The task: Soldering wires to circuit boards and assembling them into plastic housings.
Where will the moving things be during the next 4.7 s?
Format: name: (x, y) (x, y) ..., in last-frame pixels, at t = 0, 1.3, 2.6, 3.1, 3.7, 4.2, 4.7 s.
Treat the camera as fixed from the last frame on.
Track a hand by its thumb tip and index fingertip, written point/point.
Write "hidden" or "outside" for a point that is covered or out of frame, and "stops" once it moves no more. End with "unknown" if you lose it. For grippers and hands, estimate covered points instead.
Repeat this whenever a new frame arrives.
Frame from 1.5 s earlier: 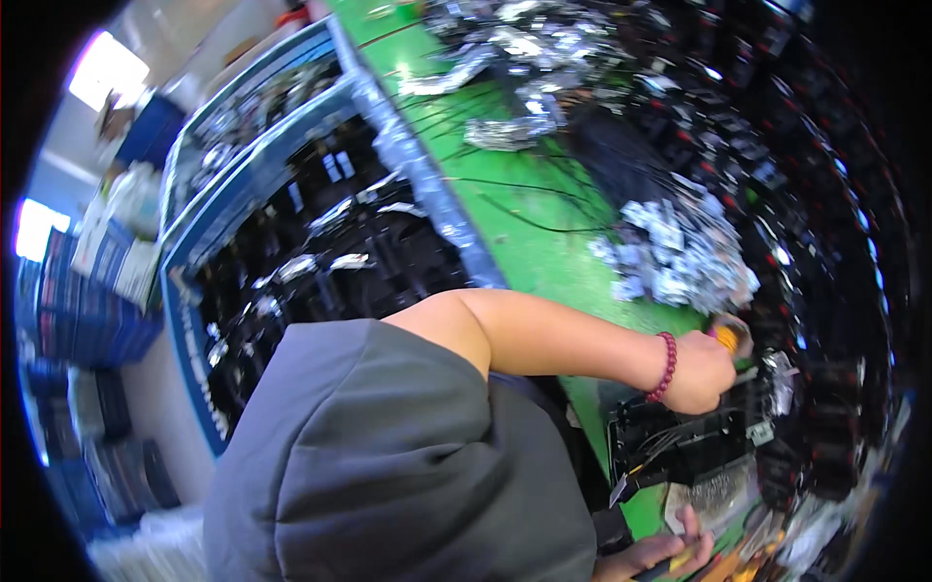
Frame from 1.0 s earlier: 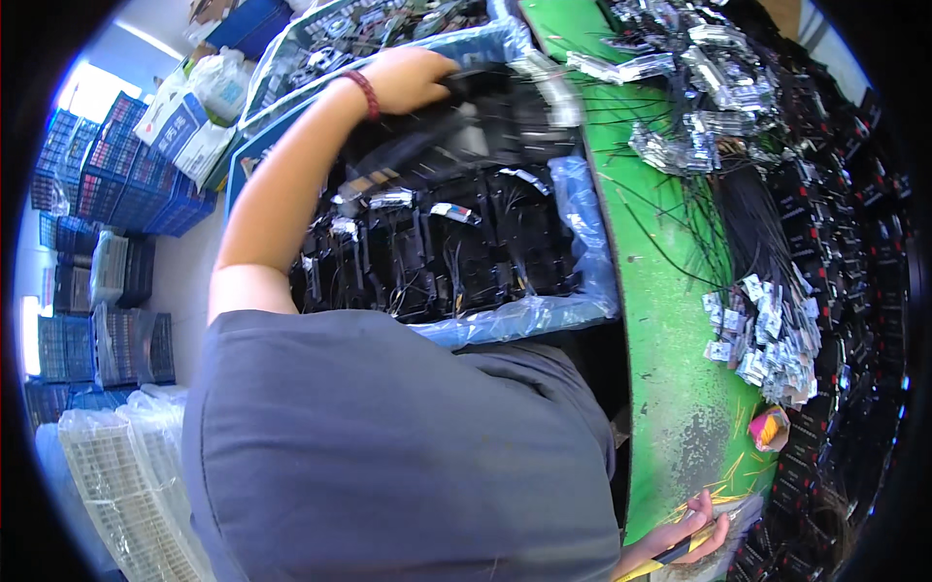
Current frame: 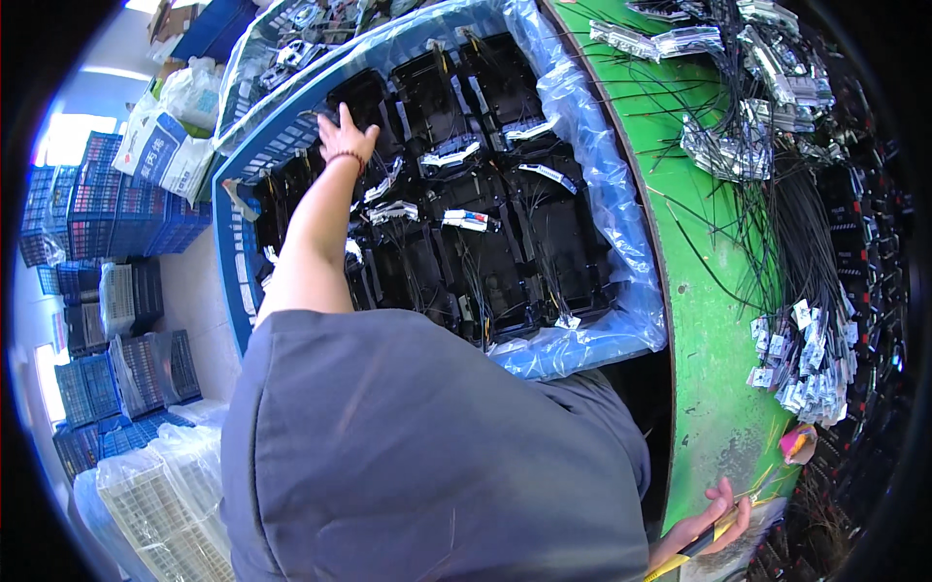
yellow and black soldering iron: (695, 547) (677, 551) (694, 538) (694, 542) (687, 517) outside outside
small square circuit board with black lead: hidden hidden (759, 461) (720, 504) (708, 494) stops
left hand: (369, 125)/(342, 105) (797, 340)/(812, 343) (750, 442)/(760, 454) (702, 495)/(717, 503) (734, 415)/(741, 412) (796, 423)/(797, 416) (802, 419)/(803, 418)
right hand: (727, 501)/(745, 495) (695, 517)/(711, 518) (710, 500)/(730, 498) (709, 504)/(730, 511) (703, 493)/(726, 495) outside/(691, 577) (700, 569)/(703, 572)

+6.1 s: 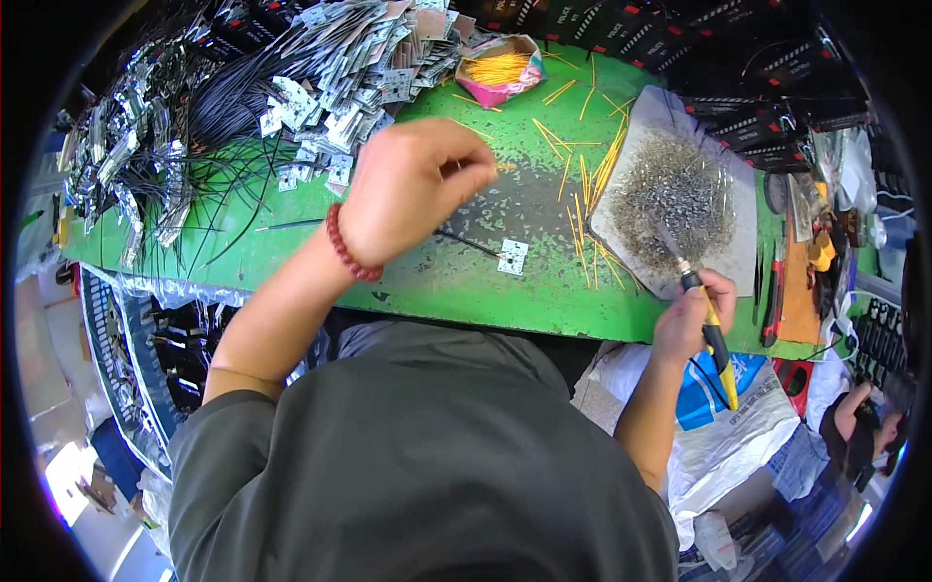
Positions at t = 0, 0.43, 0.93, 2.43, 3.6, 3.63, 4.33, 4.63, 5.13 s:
yellow and black soldering iron: (709, 332) (638, 332) (633, 325) (644, 327) (613, 349) (613, 348) (563, 332) (613, 353) (612, 353)
short yellow wires: (501, 167) (496, 197) (504, 201) (499, 207) (495, 263) (496, 262) (479, 272) (496, 257) (499, 263)
left hand: (479, 165)/(480, 155) (483, 210)/(476, 204) (491, 214)/(484, 204) (484, 221)/(481, 211) (485, 260)/(475, 264) (485, 260)/(475, 264) (463, 275)/(457, 276) (483, 266)/(476, 267) (485, 262)/(477, 265)
right hand: (697, 285)/(703, 275) (599, 301)/(618, 272) (591, 292)/(611, 263) (606, 292)/(620, 269) (567, 317)/(579, 302) (566, 318)/(579, 301) (523, 286)/(528, 255) (577, 324)/(580, 282) (562, 315)/(576, 305)

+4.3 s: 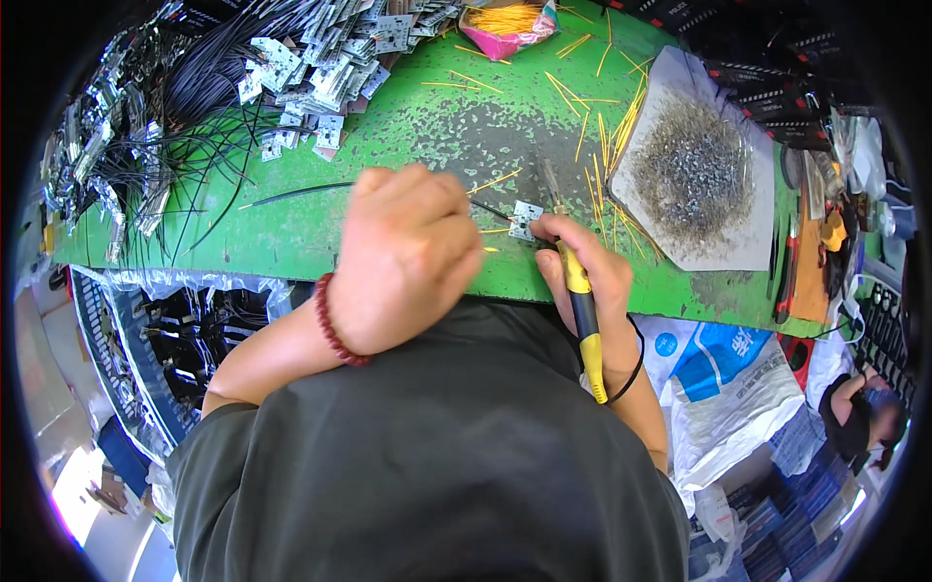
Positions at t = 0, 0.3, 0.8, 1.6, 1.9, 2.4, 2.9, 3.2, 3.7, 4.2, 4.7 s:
yellow and black soldering iron: (581, 306) (638, 331) (633, 328) (581, 301) (597, 310) (623, 286) (620, 295) (714, 347) (777, 336) (646, 324) (615, 311)
short yellow wires: (491, 240) (507, 223) (511, 229) (481, 233) stops
silver LED strips with black wires: hidden hidden hidden hidden hidden hidden (78, 135) (171, 17) (653, 63) (370, 98) (309, 177)
left hand: (472, 244)/(466, 245) (492, 233)/(485, 234) (495, 228)/(486, 232) (451, 206)/(444, 203) (505, 49)/(503, 43) (131, 150)/(132, 149) unknown
right hand: (536, 254)/(543, 221) (600, 299)/(601, 251) (580, 287)/(594, 276) (537, 238)/(542, 214) (554, 245)/(558, 221) (591, 235)/(601, 200) (587, 237)/(597, 205) (693, 249)/(722, 231) (765, 207)/(805, 203) (614, 253)/(615, 226) (575, 243)/(580, 227)

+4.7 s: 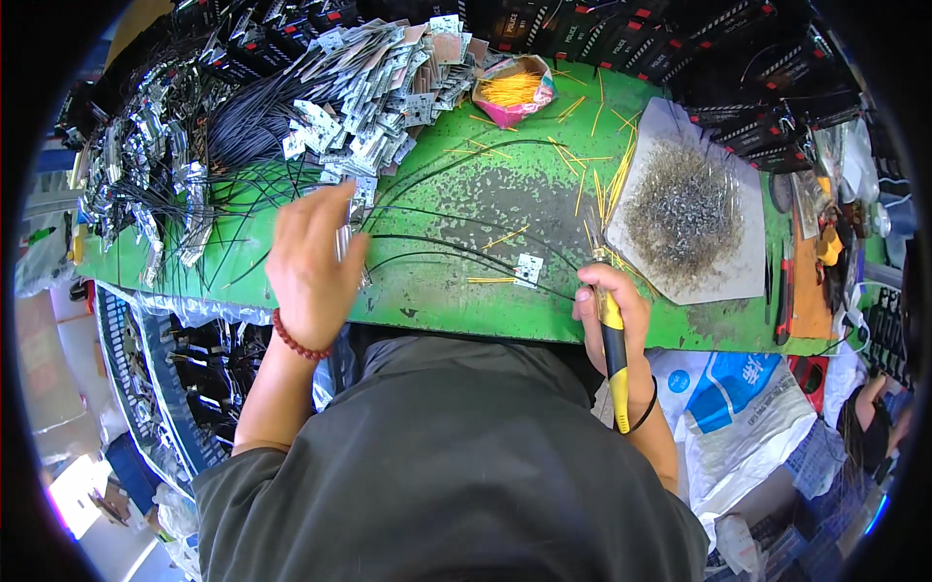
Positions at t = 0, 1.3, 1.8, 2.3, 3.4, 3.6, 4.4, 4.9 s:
yellow and black soldering iron: (613, 346) (598, 341) (602, 337) (603, 339) (599, 341) (617, 350) (777, 323) (773, 325)
silver LED strips with black wires: (347, 233) (312, 240) stops
left hand: (361, 236)/(360, 193) (526, 288)/(526, 282) (529, 287)/(527, 282) (526, 286)/(521, 281) (526, 290)/(526, 285) (522, 285)/(524, 278) (516, 279)/(519, 273) (515, 278)/(513, 274)
right hand: (576, 289)/(579, 275) (555, 291)/(573, 265) (554, 290)/(586, 259) (555, 293)/(591, 261) (559, 291)/(581, 264) (586, 295)/(601, 269) (760, 271)/(763, 271) (761, 273)/(763, 274)

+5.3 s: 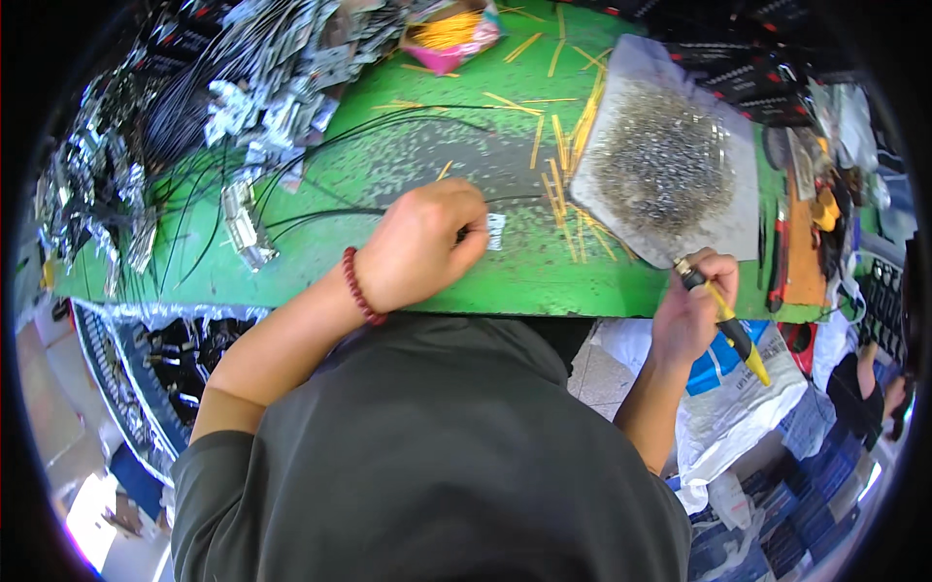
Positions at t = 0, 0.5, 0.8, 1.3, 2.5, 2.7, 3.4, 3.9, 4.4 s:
yellow and black soldering iron: (725, 320) (642, 319) (637, 321) (624, 322) (624, 328) (623, 328) (624, 330) (628, 329) (628, 314)
right hand: (698, 285)/(702, 271) (591, 290)/(602, 279) (588, 287)/(600, 277) (569, 287)/(586, 277) (565, 291)/(584, 280) (563, 292)/(584, 281) (566, 291)/(586, 279) (572, 293)/(593, 280) (597, 268)/(621, 230)

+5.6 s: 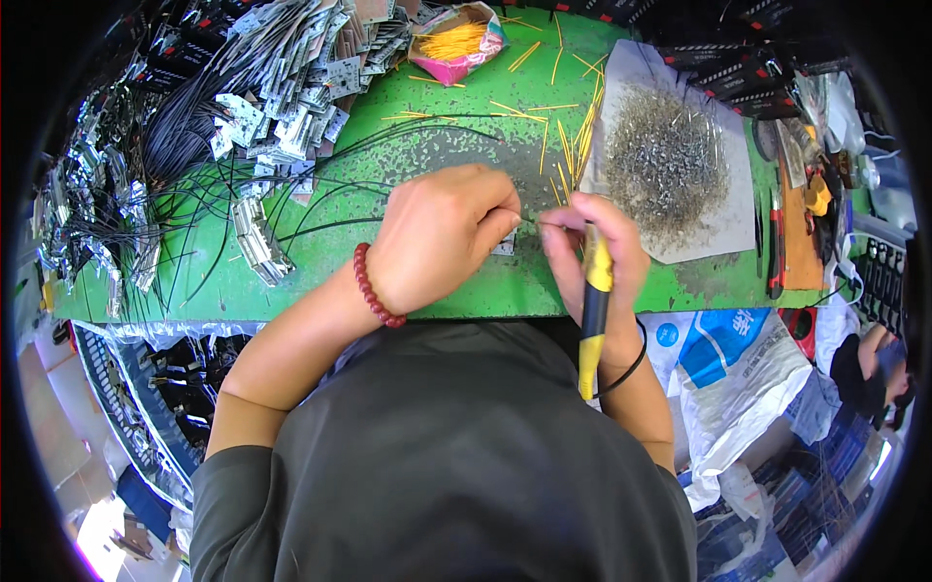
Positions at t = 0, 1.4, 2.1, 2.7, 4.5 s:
yellow and black soldering iron: (596, 298) (656, 310) (643, 308) (644, 307) (638, 314)
left hand: (504, 216)/(502, 211) (495, 236)/(490, 234) (494, 233)/(488, 233) (497, 230)/(488, 230) (451, 112)/(444, 106)
right hand: (546, 230)/(572, 194) (625, 279)/(614, 241) (587, 281)/(601, 266) (593, 279)/(608, 263) (606, 281)/(620, 263)

